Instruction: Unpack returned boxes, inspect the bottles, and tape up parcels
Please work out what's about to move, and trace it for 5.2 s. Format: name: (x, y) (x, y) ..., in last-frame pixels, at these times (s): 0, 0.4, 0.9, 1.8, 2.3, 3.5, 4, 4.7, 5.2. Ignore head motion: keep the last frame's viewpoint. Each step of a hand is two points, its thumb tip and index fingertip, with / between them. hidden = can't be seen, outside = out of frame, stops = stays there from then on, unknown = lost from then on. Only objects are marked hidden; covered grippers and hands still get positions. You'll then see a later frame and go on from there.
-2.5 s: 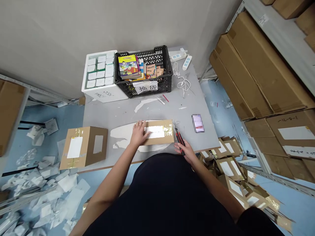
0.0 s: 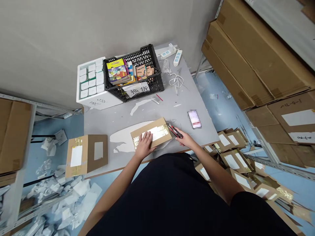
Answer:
red and black utility knife: (175, 131) (176, 130) (177, 131) (183, 137) (177, 130) (183, 136) (183, 129) (183, 129) (180, 129)
left hand: (155, 147)/(153, 134) (155, 146)/(154, 134) (155, 145)/(153, 133) (155, 147)/(153, 134) (156, 147)/(153, 134) (156, 147)/(153, 134) (156, 148)/(153, 135) (152, 148)/(153, 141) (149, 149)/(152, 143)
right hand: (175, 140)/(175, 127) (177, 138)/(174, 126) (181, 140)/(175, 127) (187, 144)/(181, 133) (179, 137)/(175, 125) (186, 144)/(183, 133) (183, 136)/(185, 128) (183, 134)/(185, 129) (179, 132)/(179, 126)

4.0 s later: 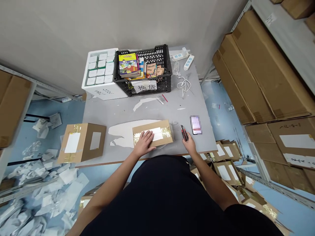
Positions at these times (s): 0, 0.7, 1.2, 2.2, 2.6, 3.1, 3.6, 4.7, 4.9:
small oblong taped cardboard box: (153, 134) (152, 135) (152, 135) (151, 136) (150, 125) (153, 126) (151, 130) stops
left hand: (155, 147)/(155, 134) (151, 147)/(153, 140) (149, 147)/(152, 142) (135, 137)/(135, 133) (137, 133)/(133, 122) (136, 128)/(136, 126) (128, 127)/(134, 128) (142, 142)/(144, 136) (145, 144)/(149, 139)
right hand: (183, 140)/(186, 133) (183, 138)/(186, 133) (180, 135)/(181, 130) (166, 128)/(166, 125) (172, 124)/(169, 120) (170, 123)/(171, 120) (173, 121)/(169, 121) (176, 135)/(180, 130) (181, 136)/(187, 131)

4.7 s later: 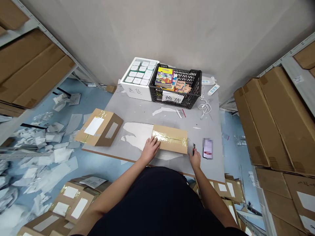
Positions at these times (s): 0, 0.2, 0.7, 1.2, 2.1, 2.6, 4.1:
red and black utility knife: (194, 150) (194, 151) (194, 155) (180, 139) (162, 137) (163, 137) (192, 144)
left hand: (158, 147)/(161, 142) (161, 150)/(166, 146) (161, 153)/(166, 146) stops
right hand: (189, 151)/(193, 148) (192, 155)/(198, 151) (192, 156)/(194, 157) (182, 145)/(181, 135) (166, 140)/(158, 136) (169, 140)/(160, 136) (202, 147)/(187, 142)

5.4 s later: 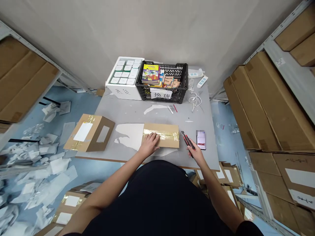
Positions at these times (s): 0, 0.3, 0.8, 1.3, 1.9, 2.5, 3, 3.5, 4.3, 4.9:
small oblong taped cardboard box: (161, 136) (161, 135) (161, 136) (161, 136) (161, 136) (161, 136) (160, 136) (152, 139) (152, 141) (156, 139)
red and black utility knife: (188, 142) (186, 141) (186, 142) (186, 147) (187, 151) (196, 151) (179, 120) (172, 142) (172, 122) (183, 148)
left hand: (158, 147)/(160, 137) (161, 147)/(162, 135) (163, 148)/(163, 136) (163, 148)/(162, 136) (162, 149)/(162, 136) (162, 149)/(162, 136) (150, 148)/(151, 149) (147, 142)/(143, 135) (145, 155)/(131, 144) (148, 140)/(145, 130)
right hand: (187, 146)/(189, 139) (185, 145)/(187, 138) (185, 148)/(186, 138) (186, 153)/(187, 142) (187, 159)/(187, 147) (193, 157)/(196, 148) (177, 123)/(178, 122) (170, 147)/(171, 143) (169, 126)/(171, 125) (180, 151)/(183, 149)

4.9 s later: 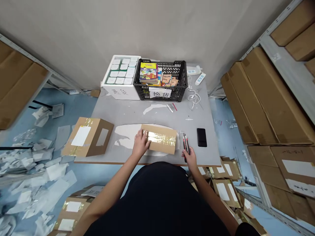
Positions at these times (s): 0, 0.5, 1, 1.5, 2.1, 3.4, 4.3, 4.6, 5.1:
red and black utility knife: (186, 146) (197, 134) (194, 138) (191, 142) (184, 143) (185, 148) (183, 156) (189, 154) (186, 142)
left hand: (150, 141)/(147, 131) (156, 145)/(154, 136) (157, 145)/(155, 135) (159, 150)/(159, 139) (160, 149)/(159, 138) (159, 148)/(158, 138) (160, 148)/(159, 137) (160, 147)/(159, 136) (159, 148)/(159, 139)
right hand: (183, 150)/(185, 148) (195, 136)/(196, 136) unknown

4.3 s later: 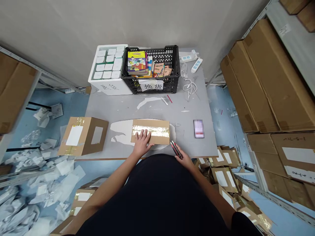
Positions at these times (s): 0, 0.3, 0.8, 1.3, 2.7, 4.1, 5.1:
red and black utility knife: (177, 150) (183, 147) (181, 135) (181, 132) (175, 136) stops
left hand: (153, 143)/(151, 132) (153, 143)/(151, 132) (152, 144)/(151, 135) (149, 144)/(151, 136) (147, 141)/(149, 137) (143, 149)/(148, 145) (143, 139)/(145, 133)
right hand: (176, 157)/(176, 144) (181, 153)/(183, 143) (179, 139)/(183, 134) (180, 134)/(183, 131) (155, 129)/(152, 121) (152, 115)/(154, 108) (151, 142)/(151, 139)

